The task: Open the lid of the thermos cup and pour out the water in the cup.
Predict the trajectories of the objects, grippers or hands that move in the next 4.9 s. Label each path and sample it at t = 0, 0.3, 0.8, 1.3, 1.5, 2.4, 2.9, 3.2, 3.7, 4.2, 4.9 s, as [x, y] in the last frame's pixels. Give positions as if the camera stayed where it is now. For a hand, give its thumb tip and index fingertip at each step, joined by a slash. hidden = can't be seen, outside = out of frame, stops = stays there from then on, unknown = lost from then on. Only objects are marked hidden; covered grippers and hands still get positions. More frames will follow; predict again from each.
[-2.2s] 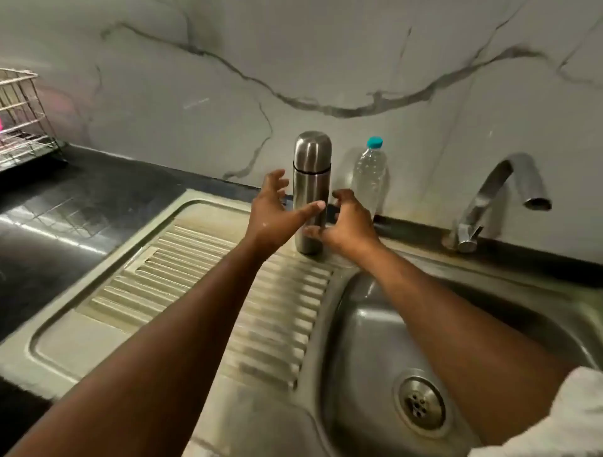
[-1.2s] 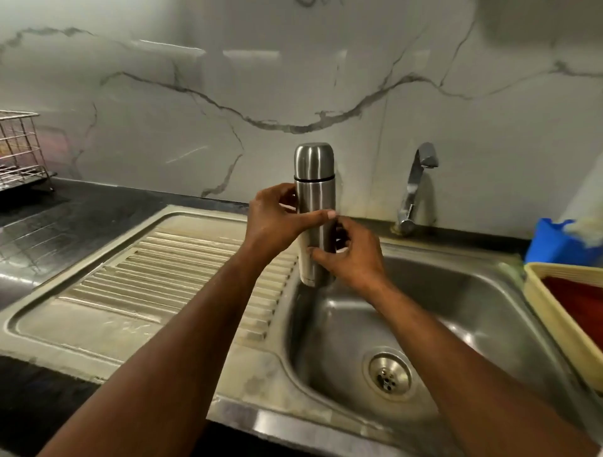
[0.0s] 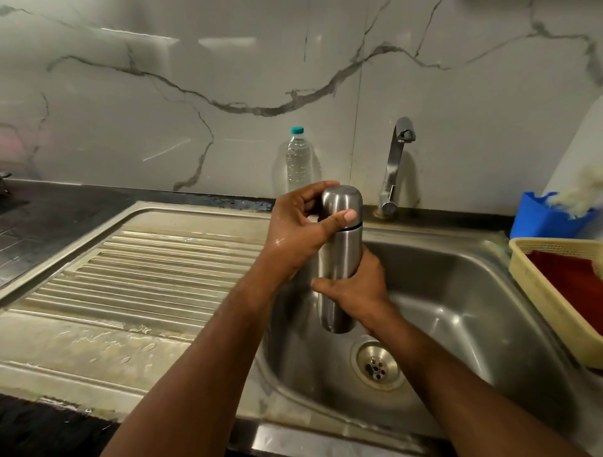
steel thermos body: [339, 278] [336, 273] [329, 280] [329, 279] [332, 275] [327, 279] [335, 280] [333, 277] [345, 265] [333, 279] [331, 280]
steel cup lid: [342, 205] [334, 201] [326, 210] [314, 195] [294, 203] [204, 286] stops
black thermos stopper: hidden hidden hidden [324, 221] [329, 208] [322, 210] [333, 209] [329, 207] [339, 201] [321, 210] [324, 211]
left hand: [357, 217]/[335, 189] [360, 222]/[328, 169] [331, 234]/[332, 178] [344, 200]/[314, 167] [317, 204]/[293, 189] [228, 298]/[195, 266] [336, 227]/[326, 193] [334, 220]/[324, 192] [369, 202]/[327, 177] [355, 216]/[324, 189] [336, 226]/[323, 184]
right hand: [310, 283]/[338, 247] [306, 278]/[337, 242] [301, 285]/[329, 246] [301, 288]/[328, 247] [305, 285]/[332, 244] [300, 290]/[326, 248] [307, 285]/[333, 250] [304, 285]/[330, 249] [310, 274]/[340, 247] [303, 288]/[329, 248] [302, 289]/[327, 251]

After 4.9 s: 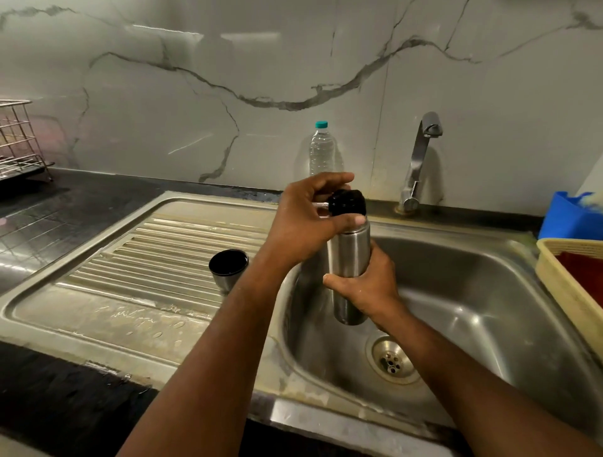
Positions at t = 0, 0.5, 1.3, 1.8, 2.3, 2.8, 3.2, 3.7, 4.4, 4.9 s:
steel thermos body: [350, 272] [348, 271] [346, 261] [343, 265] [391, 258] [443, 264] [420, 254] [415, 245] [420, 273] [373, 297]
black thermos stopper: [347, 204] [342, 204] [248, 198] [182, 291] [186, 288] stops
left hand: [358, 219]/[347, 177] [355, 222]/[347, 181] [273, 216]/[252, 187] [200, 309]/[185, 287] [308, 261]/[293, 223] [301, 276]/[299, 264] [300, 277]/[302, 262] [302, 278]/[304, 255] [309, 287]/[311, 260] [380, 286]/[366, 254]
right hand: [321, 279]/[347, 244] [320, 280]/[345, 243] [320, 282]/[345, 241] [318, 286]/[342, 242] [368, 288]/[384, 239] [446, 278]/[421, 250] [423, 260]/[407, 249] [424, 247]/[398, 232] [414, 302]/[409, 256] [352, 317]/[363, 277]

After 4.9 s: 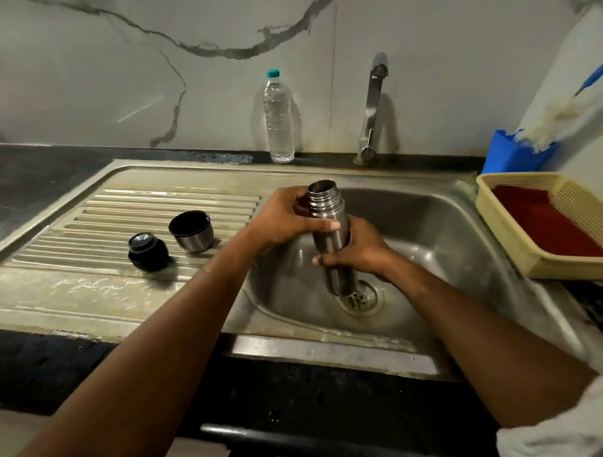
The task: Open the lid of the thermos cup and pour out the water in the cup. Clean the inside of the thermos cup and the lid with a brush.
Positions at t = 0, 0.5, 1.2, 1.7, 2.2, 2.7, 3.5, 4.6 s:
steel thermos body: [333, 241] [317, 258] [323, 238] [323, 238] [323, 238] [323, 238] [323, 238] [324, 260]
blue and white bottle brush: [569, 102] [569, 102] [569, 102] [577, 94] [546, 88] [574, 80] outside [419, 103]
left hand: [338, 230]/[325, 203] [323, 256]/[321, 227] [375, 194]/[364, 142] [525, 158]/[492, 115] [526, 167]/[508, 141] [527, 166]/[506, 144] [524, 144]/[484, 98] [339, 256]/[330, 235]
right hand: [316, 262]/[325, 226] [325, 276]/[322, 246] [418, 182]/[428, 172] [554, 88]/[583, 93] [538, 85]/[538, 85] [560, 82]/[560, 79] outside [412, 92]/[411, 96]

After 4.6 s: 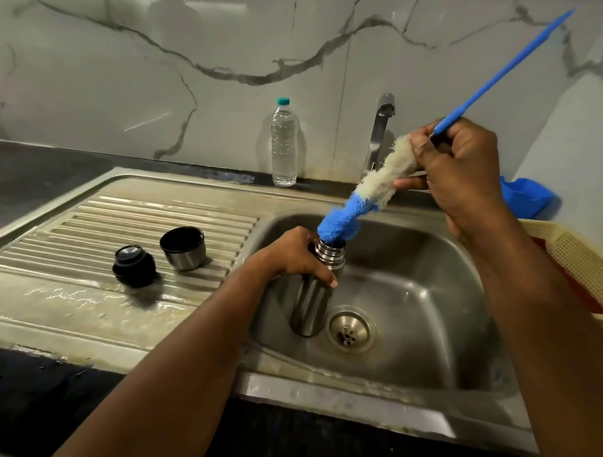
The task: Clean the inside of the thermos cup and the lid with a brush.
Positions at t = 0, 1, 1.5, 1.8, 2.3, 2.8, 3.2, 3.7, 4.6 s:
steel thermos body: [317, 289] [322, 292] stops
blue and white bottle brush: [424, 143] [353, 208] [367, 215] [358, 231] [347, 251] [342, 250] [347, 233] [343, 240] [346, 239]
left hand: [333, 287]/[325, 263] [340, 288]/[334, 263] [340, 292]/[339, 265] [343, 292]/[340, 267] [339, 289]/[336, 263] stops
right hand: [417, 132]/[416, 135] [342, 208]/[339, 205] [395, 149]/[401, 143] [365, 176]/[380, 176] [348, 193]/[366, 201] [348, 189]/[359, 190] [358, 177]/[369, 178] [354, 184]/[363, 186] [359, 182]/[365, 177]

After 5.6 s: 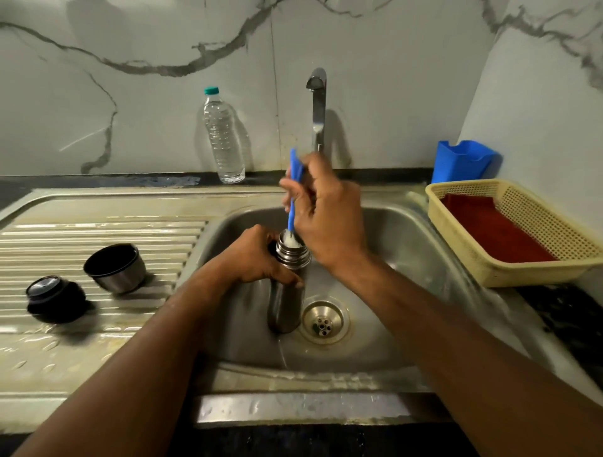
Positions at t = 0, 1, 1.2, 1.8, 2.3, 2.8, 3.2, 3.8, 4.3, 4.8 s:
steel thermos body: [287, 286] [285, 289] [284, 289] [285, 287] [286, 288] [288, 287] [287, 287] [290, 290] [290, 289] [274, 256]
blue and white bottle brush: [290, 231] [288, 220] [283, 240] [286, 238] [290, 227] [302, 212] [293, 223] [304, 211] [302, 209] [340, 224]
left hand: [297, 283]/[293, 257] [297, 284]/[291, 257] [294, 282]/[290, 258] [295, 283]/[290, 257] [297, 286]/[293, 260] [298, 286]/[296, 259] [298, 285]/[296, 259] [300, 287]/[296, 259] [297, 287]/[296, 261] [294, 283]/[297, 245]
right hand: [284, 175]/[294, 165] [289, 161]/[299, 161] [276, 185]/[290, 177] [283, 177]/[299, 172] [287, 163]/[303, 164] [310, 144]/[325, 143] [292, 150]/[315, 154] [300, 166]/[304, 155] [298, 152]/[304, 148] [381, 205]/[376, 183]

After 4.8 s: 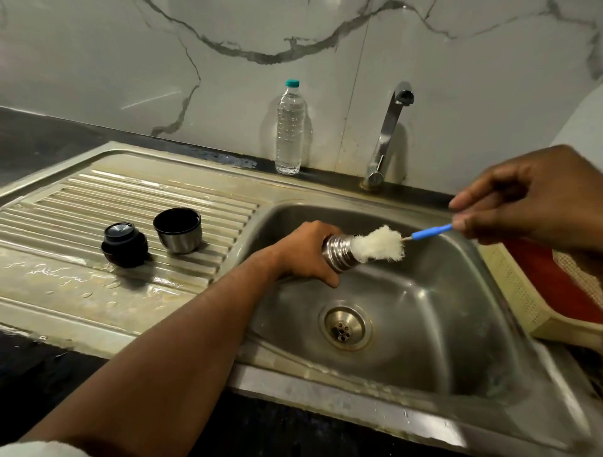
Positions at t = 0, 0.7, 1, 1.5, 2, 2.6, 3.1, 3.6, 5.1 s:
steel thermos body: [318, 253] [325, 245] [329, 251] [328, 245] [332, 240] [324, 234] [320, 234] [338, 240] [346, 255]
blue and white bottle brush: [405, 238] [418, 256] [428, 266] [456, 265] [454, 254] [430, 230] [428, 286] [399, 271] [405, 281]
left hand: [334, 283]/[342, 248] [351, 282]/[364, 243] [351, 285]/[366, 247] [355, 276]/[366, 236] [361, 272]/[367, 229] [357, 264]/[363, 222] [359, 275]/[370, 236] [370, 283]/[385, 243] [375, 301]/[393, 261]
right hand: [453, 230]/[455, 207] [433, 256]/[451, 279] [468, 264]/[462, 275] [563, 283]/[529, 247] [546, 265]/[511, 233] [482, 230]/[483, 244] [439, 274]/[453, 304] [407, 254]/[406, 284] [410, 287]/[418, 282]

